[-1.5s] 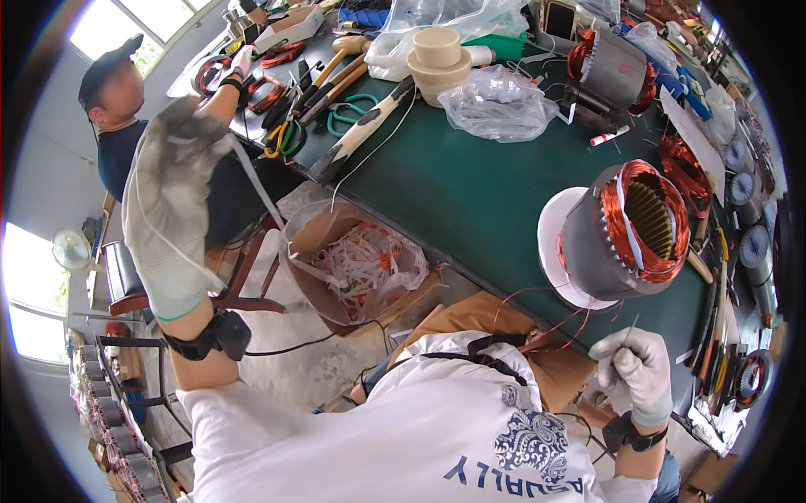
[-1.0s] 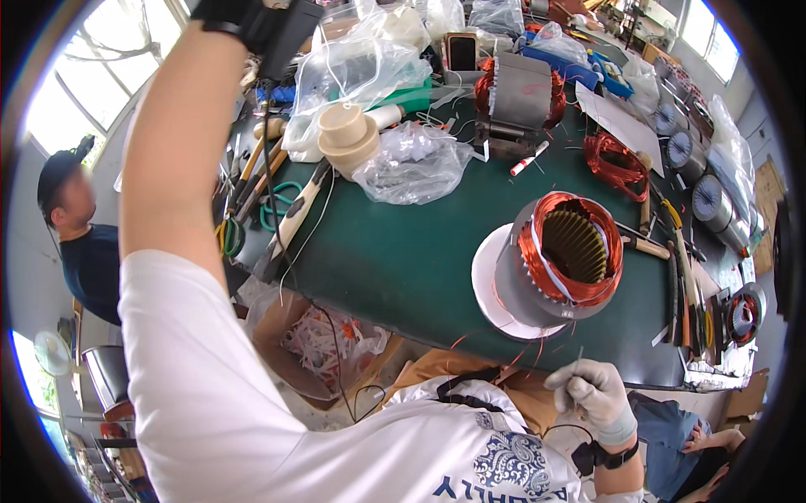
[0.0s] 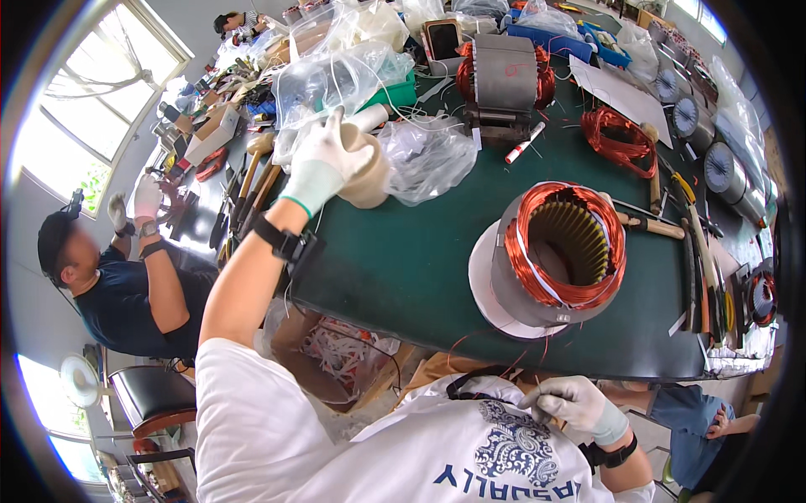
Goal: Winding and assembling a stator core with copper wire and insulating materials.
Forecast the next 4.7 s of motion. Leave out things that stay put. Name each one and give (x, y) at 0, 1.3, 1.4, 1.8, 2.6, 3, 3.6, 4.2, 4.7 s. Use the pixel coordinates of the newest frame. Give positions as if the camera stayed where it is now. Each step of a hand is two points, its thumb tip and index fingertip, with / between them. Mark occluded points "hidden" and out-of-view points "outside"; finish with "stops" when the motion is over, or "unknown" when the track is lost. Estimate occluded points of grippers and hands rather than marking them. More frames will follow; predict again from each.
white cord spool: (368, 119) (279, 244) (269, 265) (302, 281) (329, 191) stops
beige stepped plastic cylinder: (361, 170) (416, 128) stops
metal lacing needle: (538, 384) (404, 323) (376, 314) (459, 234) (695, 402) hidden hidden (475, 334) (469, 335)
length of white lacing cord: (315, 229) (356, 247) (353, 256) (372, 301) (466, 317) (414, 280) (424, 295) (446, 367) (462, 370)
long cream and black stick tool: hidden (320, 255) (319, 254) (289, 257) stops
left hand: (367, 148)/(336, 109) (277, 240)/(289, 236) (262, 276)/(291, 254) (310, 297)/(308, 268) (348, 202)/(318, 177) (444, 361)/(463, 347) (485, 387)/(499, 384) (415, 336)/(428, 322) (444, 324)/(443, 320)
right hand: (538, 399)/(522, 408) (418, 339)/(410, 364) (396, 325)/(386, 352) (483, 264)/(460, 296) (685, 430)/(643, 450) (487, 368)/(483, 371) (544, 364)/(505, 345) (482, 352)/(467, 273) (466, 347)/(458, 297)

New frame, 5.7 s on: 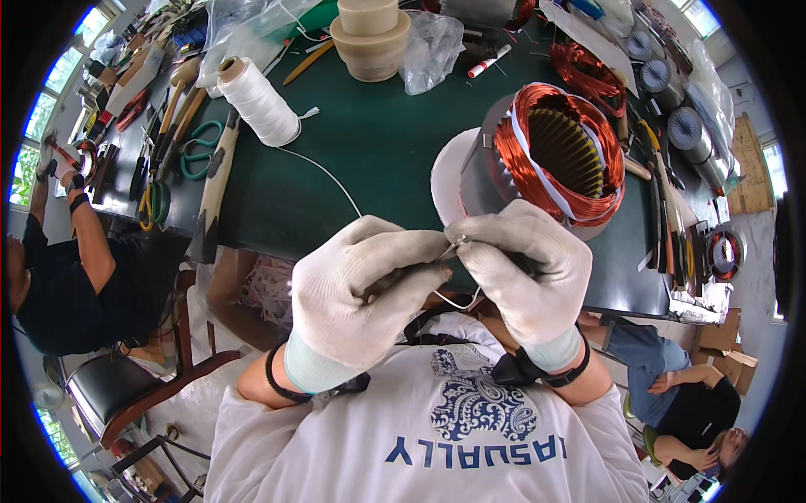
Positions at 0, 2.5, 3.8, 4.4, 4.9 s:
yellow and green scissors: (686, 255) (686, 255) (634, 326) (340, 302) (674, 271)
metal lacing needle: (455, 245) hidden (640, 294) hidden hidden
length of white lacing cord: (456, 304) (500, 415) (411, 358) (290, 363) (370, 289)
left hand: (432, 274)/(437, 244) (150, 41)/(153, 25) (183, 225)/(225, 187) (257, 247)/(269, 212) (222, 231)/(228, 188)
right hand: (457, 252)/(455, 227) (667, 496)/(673, 492) (658, 316)/(622, 290) (390, 320)/(297, 310) (690, 272)/(686, 245)

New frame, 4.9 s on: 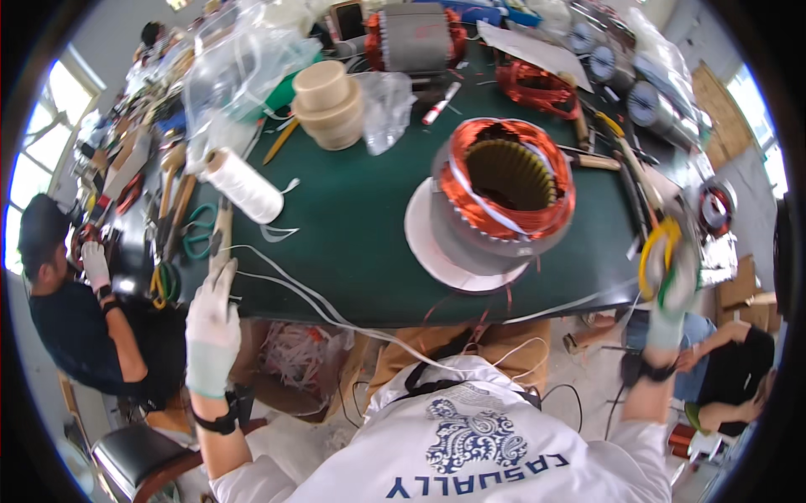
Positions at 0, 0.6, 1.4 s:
yellow and green scissors: (667, 251) (661, 154) (661, 154)
length of white lacing cord: (378, 336) (474, 355) (519, 332)
left hand: (235, 296)/(236, 258) (418, 272)/(401, 208) (406, 264)/(396, 216)
right hand: (681, 247)/(671, 222) (578, 289)/(565, 289) (579, 259)/(574, 250)

